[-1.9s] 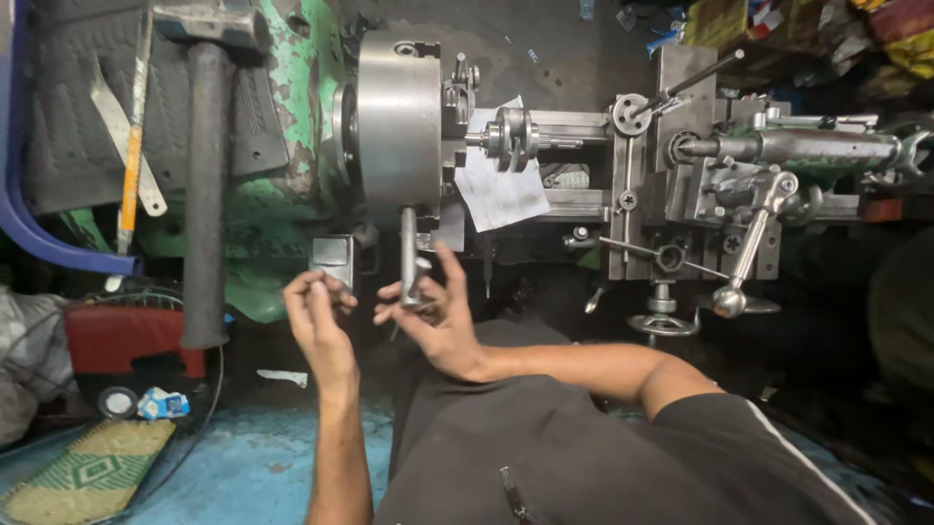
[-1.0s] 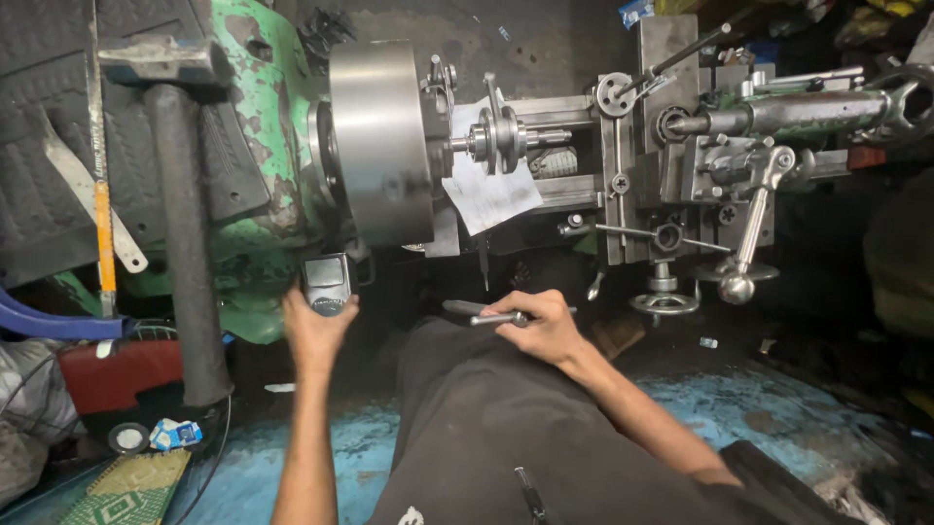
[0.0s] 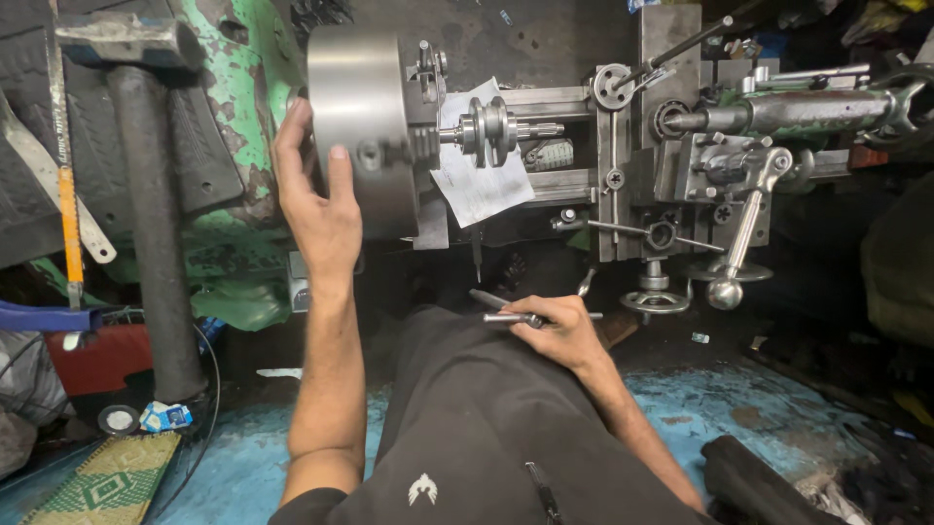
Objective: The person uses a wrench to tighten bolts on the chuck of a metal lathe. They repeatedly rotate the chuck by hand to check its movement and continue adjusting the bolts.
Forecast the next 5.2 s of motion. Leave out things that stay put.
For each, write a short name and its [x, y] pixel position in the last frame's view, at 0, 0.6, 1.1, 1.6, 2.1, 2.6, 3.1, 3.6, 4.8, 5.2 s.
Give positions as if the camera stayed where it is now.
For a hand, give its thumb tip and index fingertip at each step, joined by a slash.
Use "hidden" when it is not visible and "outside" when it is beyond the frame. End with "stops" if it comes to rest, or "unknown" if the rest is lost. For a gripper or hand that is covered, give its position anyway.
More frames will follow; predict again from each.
T-handle chuck wrench: [522, 315] [528, 316] [529, 308] [534, 302] [541, 314] [539, 317] [526, 324] [528, 315] [488, 294] [470, 297]
left hand: [336, 150]/[302, 103] [313, 60]/[289, 24] [361, 240]/[346, 251] [350, 247]/[329, 244] [344, 219]/[321, 207] [329, 175]/[282, 137] [350, 229]/[335, 238] [351, 250]/[331, 228] [346, 240]/[334, 214] [360, 230]/[336, 207]
right hand: [515, 324]/[508, 308] [522, 324]/[516, 309] [520, 316]/[516, 301] [526, 310]/[522, 295] [534, 322]/[531, 306] [533, 326]/[529, 308] [519, 331]/[515, 316] [522, 324]/[518, 307] [503, 311]/[492, 292] [484, 308]/[476, 295]

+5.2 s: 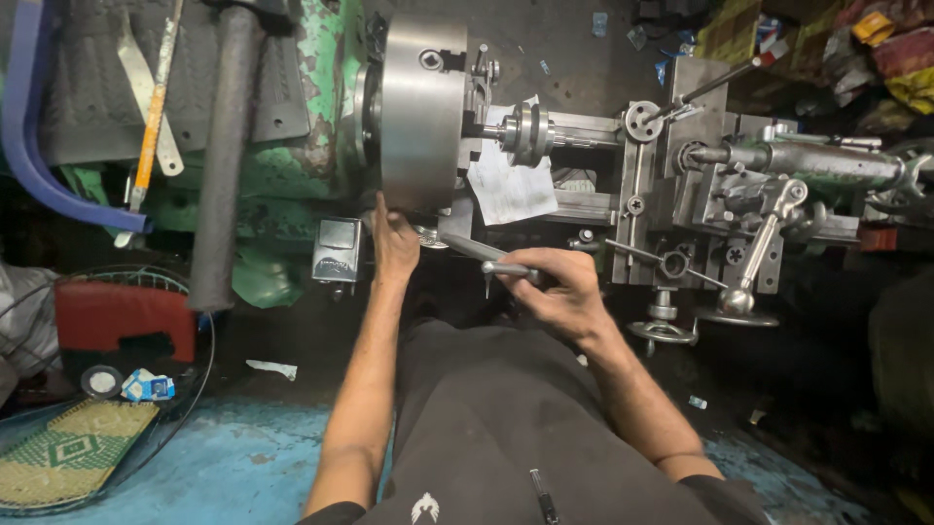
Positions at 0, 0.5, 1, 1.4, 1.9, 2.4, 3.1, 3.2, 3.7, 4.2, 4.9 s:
T-handle chuck wrench: [499, 262] [545, 276] [556, 287] [546, 296] [548, 283] [536, 282] [524, 291] [519, 294] [542, 259] [473, 121] [456, 117]
round steel lathe chuck: [423, 117] [423, 120] [426, 118] [424, 122] [432, 120] [415, 121] [418, 121] [419, 120] [421, 122] [424, 126] [434, 144]
left hand: [398, 204]/[378, 183] [390, 35]/[381, 80] [418, 45]/[387, 13] [412, 34]/[375, 15] [411, 60]/[383, 34] [400, 202]/[383, 201] [408, 196]/[400, 170] [409, 194]/[396, 166] [395, 198]/[380, 181] [391, 157]/[395, 184] [435, 71]/outside
right hand: [510, 275]/[505, 260] [553, 293]/[556, 280] [563, 305]/[566, 291] [551, 312]/[552, 298] [551, 300]/[555, 286] [540, 296]/[544, 282] [529, 306]/[530, 290] [526, 308]/[526, 292] [549, 275]/[551, 260] [475, 146]/[485, 119] [418, 57]/[433, 21]

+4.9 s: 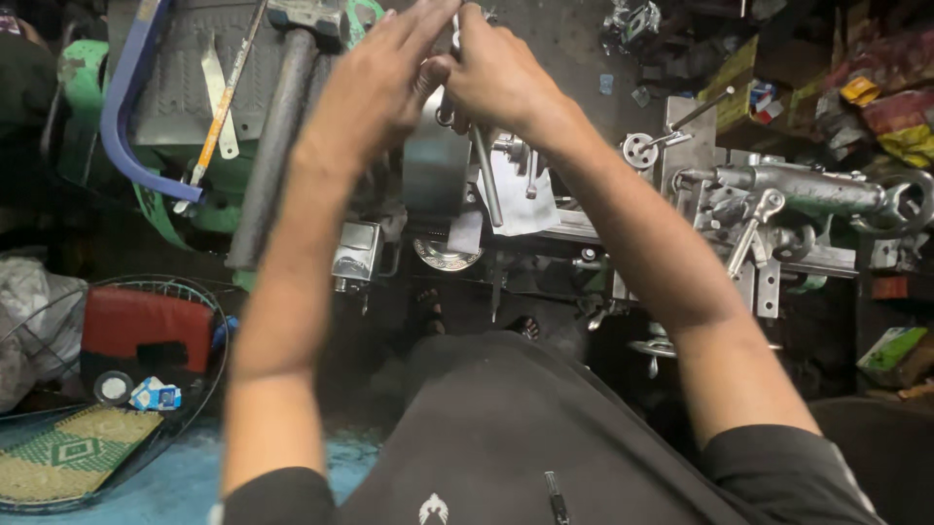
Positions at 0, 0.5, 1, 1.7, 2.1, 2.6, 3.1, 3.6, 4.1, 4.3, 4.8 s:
T-handle chuck wrench: [467, 109] [438, 168] [430, 140] [431, 94] [433, 52] [437, 74] [412, 142] [423, 271] [418, 20] [409, 9] [421, 56]
round steel lathe chuck: [435, 153] [435, 153] [435, 153] [435, 153] [435, 153] [435, 153] [451, 112] [430, 124] stops
ball-ended tool post lever: [746, 244] [746, 244] [746, 244] [746, 244] [746, 244] [746, 244] [746, 244] [746, 244] [746, 244] [746, 244] [755, 218]
left hand: [451, 67]/outside [419, 125]/[463, 110] [419, 138]/[431, 99] [435, 80]/[423, 40] [406, 51]/[412, 5] [419, 105]/[439, 43] [451, 129]/[400, 71] [420, 262]/[426, 276] [436, 13]/[435, 39] outside outside
right hand: [439, 60]/[453, 36] [423, 160]/[436, 129] [324, 275]/[359, 193] [391, 164]/[392, 103] [607, 135]/[680, 84] [694, 250]/[699, 213] [710, 251]/[686, 245] [727, 270]/[707, 273] [709, 255]/[691, 258] [715, 257]/[704, 263] [711, 245]/[695, 241]

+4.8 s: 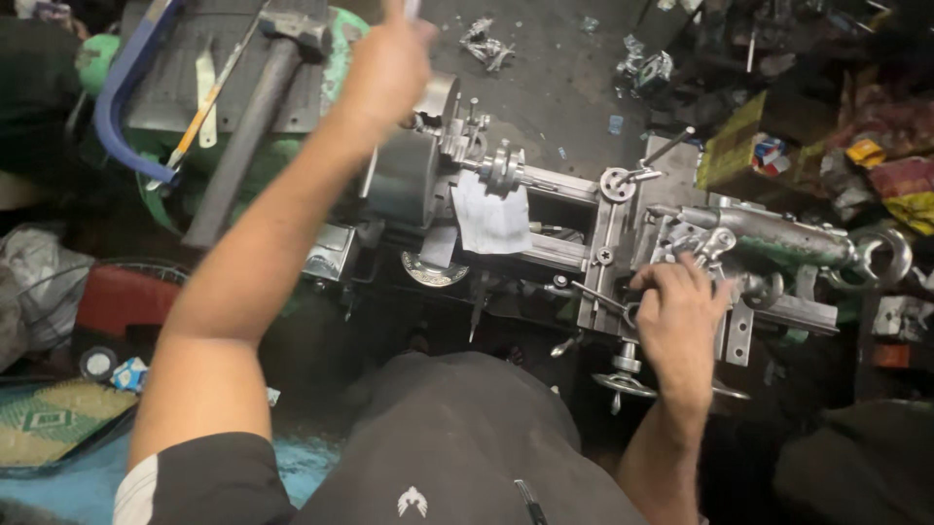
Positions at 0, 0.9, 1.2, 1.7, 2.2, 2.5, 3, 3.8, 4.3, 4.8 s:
T-handle chuck wrench: [394, 88] [386, 118] [379, 140] [363, 235] [383, 241] [366, 320] [466, 312] [471, 319] [485, 337] [483, 346]
ball-ended tool post lever: [699, 262] [705, 176] stops
left hand: [431, 26]/outside [279, 110]/[325, 159] outside/[344, 61] [274, 132]/[282, 189] [416, 230]/[370, 232] [352, 225]/[360, 236] [309, 248]/[300, 254] [351, 254]/[324, 227] [386, 102]/[387, 70] [372, 184]/[365, 160]
right hand: [652, 284]/[638, 280] [392, 126]/[423, 83] [415, 188]/[419, 124] [393, 291]/[367, 253] [347, 316]/[331, 299] [357, 334]/[338, 326] [471, 327]/[463, 307] [482, 329]/[473, 313] [495, 348]/[489, 332] [491, 355]/[480, 340]

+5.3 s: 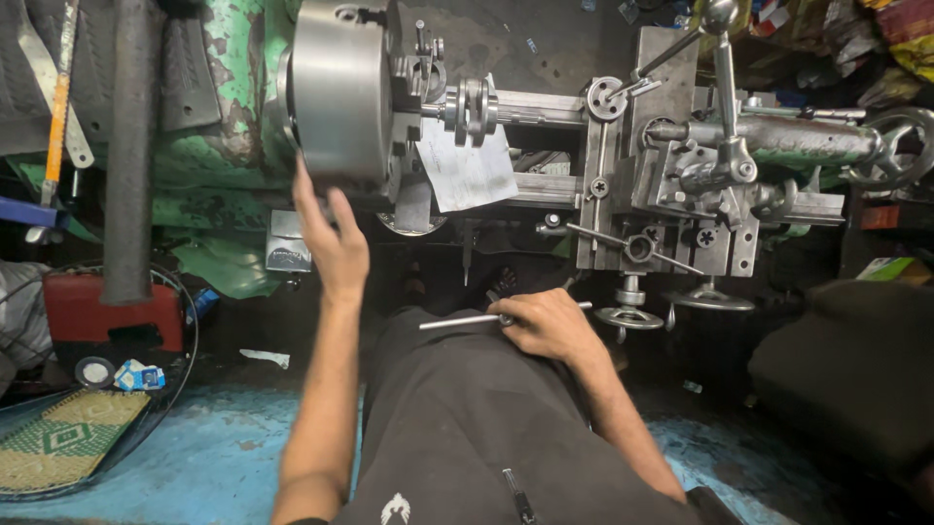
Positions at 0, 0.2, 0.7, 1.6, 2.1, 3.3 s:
T-handle chuck wrench: [496, 316] [501, 319] [489, 332] [489, 329] [493, 257] [332, 13]
round steel lathe chuck: [343, 95] [346, 100] [348, 102] [348, 101] [350, 106] [340, 120]
small steel crankshaft: [470, 111] [470, 113] [470, 117] [472, 114] [471, 115] [452, 136]
left hand: [335, 195]/[301, 164] [308, 79]/[280, 36] [300, 52]/[274, 23] [380, 244]/[389, 244] [333, 132]/[295, 103] [256, 78]/[224, 17]
right hand: [508, 329]/[494, 311] [513, 331]/[500, 314] [501, 343]/[488, 327] [496, 338]/[486, 324] [494, 272]/[491, 249] outside

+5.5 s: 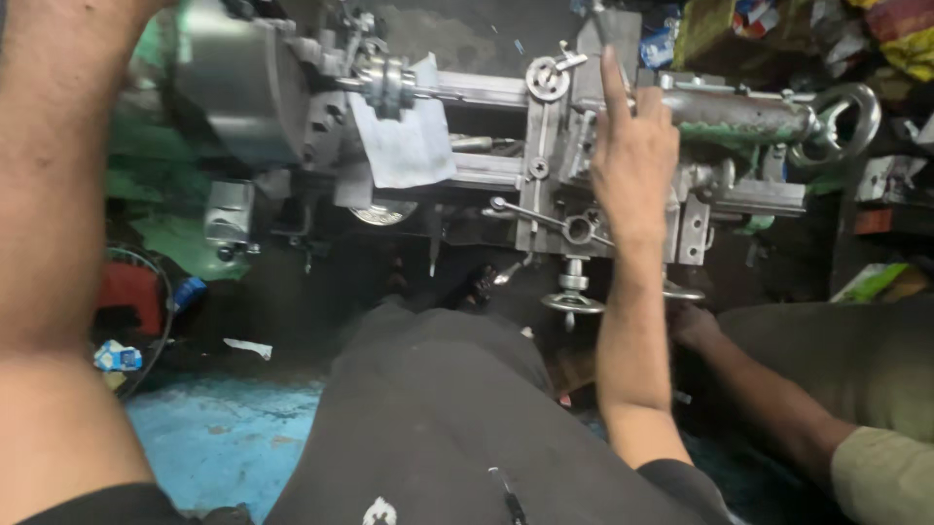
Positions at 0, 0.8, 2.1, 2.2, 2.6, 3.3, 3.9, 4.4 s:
T-handle chuck wrench: hidden hidden [190, 133] [168, 148] [206, 200] [204, 156] [184, 181] [195, 187]
round steel lathe chuck: [248, 88] [248, 88] [262, 77] [254, 52] stops
ball-ended tool post lever: [610, 58] [607, 85] [596, 56] [596, 53] [577, 52] stops
right hand: [602, 117]/[619, 65] [605, 102]/[618, 83] [607, 102]/[618, 88] [607, 100]/[619, 88] [574, 94]/[597, 65] [187, 126]/[156, 111] [244, 200]/[249, 178] [234, 243]/[212, 205]

